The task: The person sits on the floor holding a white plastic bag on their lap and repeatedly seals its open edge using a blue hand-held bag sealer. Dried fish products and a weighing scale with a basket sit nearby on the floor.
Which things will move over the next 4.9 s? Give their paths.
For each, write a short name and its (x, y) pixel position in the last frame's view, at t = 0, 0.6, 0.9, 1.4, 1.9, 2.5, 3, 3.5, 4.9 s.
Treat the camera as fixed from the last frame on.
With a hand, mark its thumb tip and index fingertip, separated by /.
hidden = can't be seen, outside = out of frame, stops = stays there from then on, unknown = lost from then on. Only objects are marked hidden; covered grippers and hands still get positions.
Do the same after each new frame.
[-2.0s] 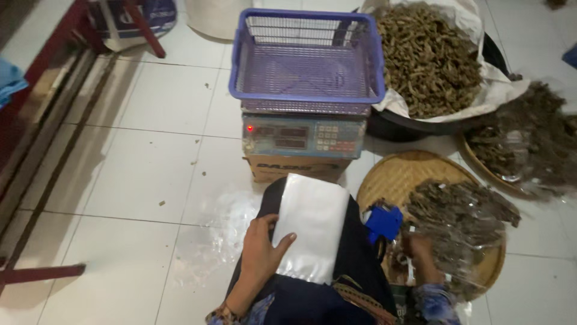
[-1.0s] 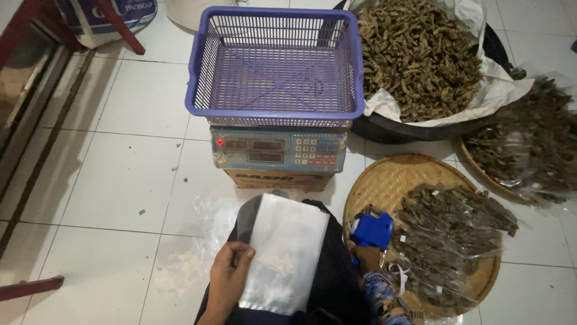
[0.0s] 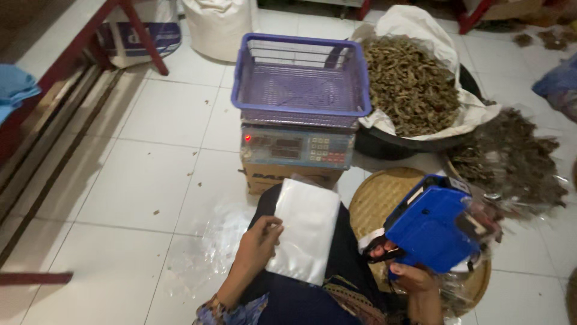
blue hand-held label gun: (435, 230) (396, 255) (361, 253) (375, 263) (403, 270) (435, 258) (377, 271) (347, 253) (342, 256)
left hand: (279, 229)/(280, 226) (280, 230)/(279, 229) (278, 234)/(276, 233) (280, 231)/(275, 233) (305, 226)/(278, 212) (202, 220)/(178, 216) (285, 242)/(269, 235) (280, 238)/(274, 234) (284, 240)/(270, 236)
right hand: (393, 268)/(389, 245) (367, 286)/(367, 271) (373, 286)/(371, 274) (407, 298)/(412, 280) (406, 290)/(411, 266) (394, 284)/(400, 258) (376, 297)/(375, 269) (374, 282)/(378, 266) (370, 287)/(372, 271)

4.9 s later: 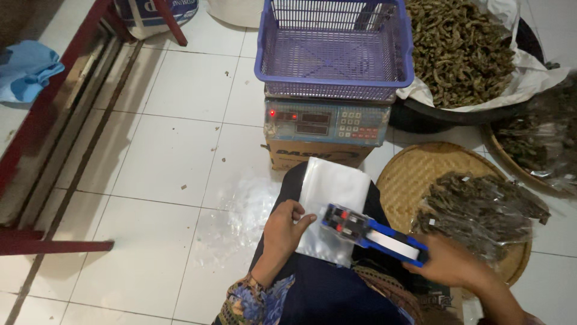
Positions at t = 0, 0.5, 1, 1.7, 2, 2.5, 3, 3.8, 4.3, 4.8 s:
blue hand-held label gun: (373, 235) (452, 239) (456, 228) (438, 222) (436, 217) (421, 216) (413, 210) (419, 209) (420, 216) (427, 223)
stack of white plastic bags: (332, 211) (331, 212) (331, 212) (334, 213) (334, 210) (330, 199) stops
clear plastic bag: hidden (313, 192) (242, 217) hidden hidden hidden hidden hidden hidden hidden
left hand: (314, 218)/(300, 213) (303, 204)/(300, 206) (223, 194)/(220, 196) (325, 216)/(294, 190) (324, 211)/(302, 193) (317, 195)/(303, 178) (311, 187)/(305, 185) (311, 190)/(299, 186) (307, 187)/(302, 185) (317, 191)/(318, 191)
right hand: (403, 267)/(405, 251) (444, 284)/(451, 257) (428, 265)/(428, 254) (409, 256)/(407, 242) (408, 252)/(406, 237) (402, 253)/(398, 241) (395, 247)/(391, 233) (396, 247)/(395, 233) stops

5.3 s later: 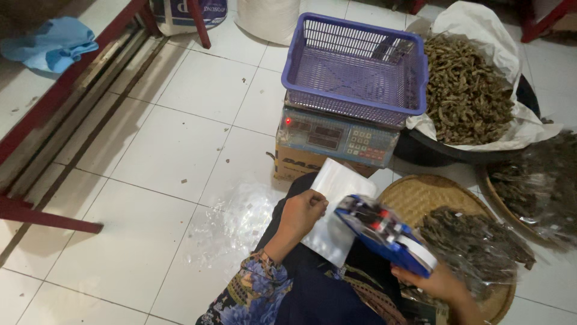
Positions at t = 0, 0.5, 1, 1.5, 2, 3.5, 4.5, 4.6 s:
blue hand-held label gun: (384, 235) (408, 251) (465, 260) (382, 237) (400, 249) (377, 239) (424, 246) (429, 245)
left hand: (325, 202)/(322, 202) (323, 203)/(321, 203) (246, 186)/(231, 174) (322, 212)/(308, 197) (317, 211)/(304, 207) (318, 215)/(303, 204) (248, 191)/(251, 185) (233, 190)/(234, 189)
right hand: (391, 272)/(393, 253) (435, 291)/(441, 266) (422, 287)/(425, 280) (393, 274)/(398, 265) (425, 290)/(433, 280) (403, 275)/(405, 260) (417, 284)/(417, 274) (417, 282)/(416, 269)

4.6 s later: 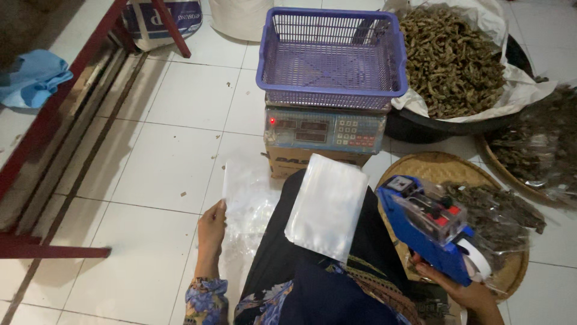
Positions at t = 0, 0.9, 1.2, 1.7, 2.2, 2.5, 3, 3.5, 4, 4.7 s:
blue hand-held label gun: (429, 228) (379, 227) (369, 220) (452, 241) (410, 233) (363, 222) (418, 234) (435, 225) (407, 233) (398, 231)
clear plastic bag: hidden hidden hidden hidden hidden hidden (318, 201) (231, 205) hidden hidden
left hand: (225, 201)/(226, 199) (308, 212)/(297, 203) (305, 209)/(298, 206) (241, 202)/(239, 199) (312, 214)/(297, 201) (309, 214)/(297, 206) (298, 209)/(295, 208) (216, 209)/(209, 207) (308, 205)/(300, 192) (305, 203)/(299, 201)
right hand: (422, 268)/(419, 254) (395, 260)/(396, 241) (400, 253)/(405, 240) (446, 283)/(448, 266) (410, 265)/(407, 250) (386, 252)/(385, 230) (433, 276)/(434, 260) (429, 266)/(428, 253) (405, 267)/(402, 249) (426, 267)/(427, 247)

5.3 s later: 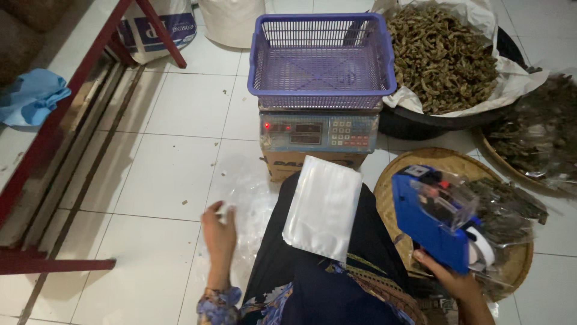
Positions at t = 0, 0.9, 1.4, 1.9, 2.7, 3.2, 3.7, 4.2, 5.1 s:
blue hand-held label gun: (435, 217) (392, 224) (423, 228) (447, 219) (366, 217) (452, 232) (447, 218) (421, 210) (358, 205)
left hand: (233, 206)/(221, 200) (308, 212)/(293, 207) (274, 201)/(276, 198) (260, 207)/(248, 197) (309, 214)/(294, 205) (297, 203)/(293, 205) (239, 206)/(224, 198) (310, 209)/(294, 200) (300, 202)/(294, 205)
right hand: (417, 253)/(421, 246) (427, 257)/(432, 237) (430, 269)/(435, 251) (423, 252)/(428, 240) (397, 249)/(402, 230) (458, 275)/(461, 255) (419, 253)/(418, 244) (400, 247)/(395, 234) (389, 238)/(391, 220)

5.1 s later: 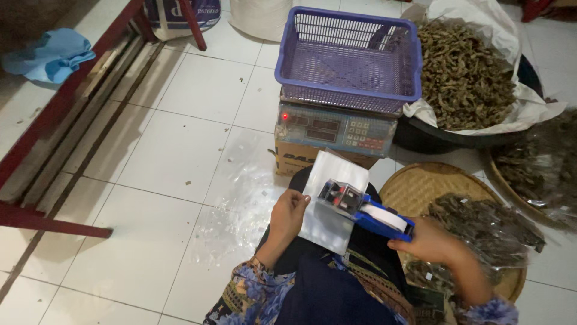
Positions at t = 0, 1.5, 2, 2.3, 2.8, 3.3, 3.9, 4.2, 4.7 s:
blue hand-held label gun: (364, 209) (373, 220) (417, 234) (453, 239) (471, 224) (460, 220) (464, 224) (461, 226) (472, 234)
clear plastic bag: hidden hidden (332, 199) (329, 196) (292, 192) hidden hidden hidden hidden
left hand: (307, 198)/(301, 200) (316, 207)/(302, 198) (310, 204)/(302, 205) (303, 201)/(300, 203) (262, 191)/(269, 185) (236, 192)/(223, 189) (319, 204)/(305, 193) (317, 204)/(303, 197) (316, 202)/(306, 201)
right hand: (392, 246)/(395, 229) (394, 256)/(399, 246) (433, 275)/(439, 262) (436, 280)/(437, 266) (434, 257)/(434, 246) (425, 252)/(424, 240) (423, 254)/(423, 242) (420, 255)/(420, 241) (419, 254)/(423, 246)

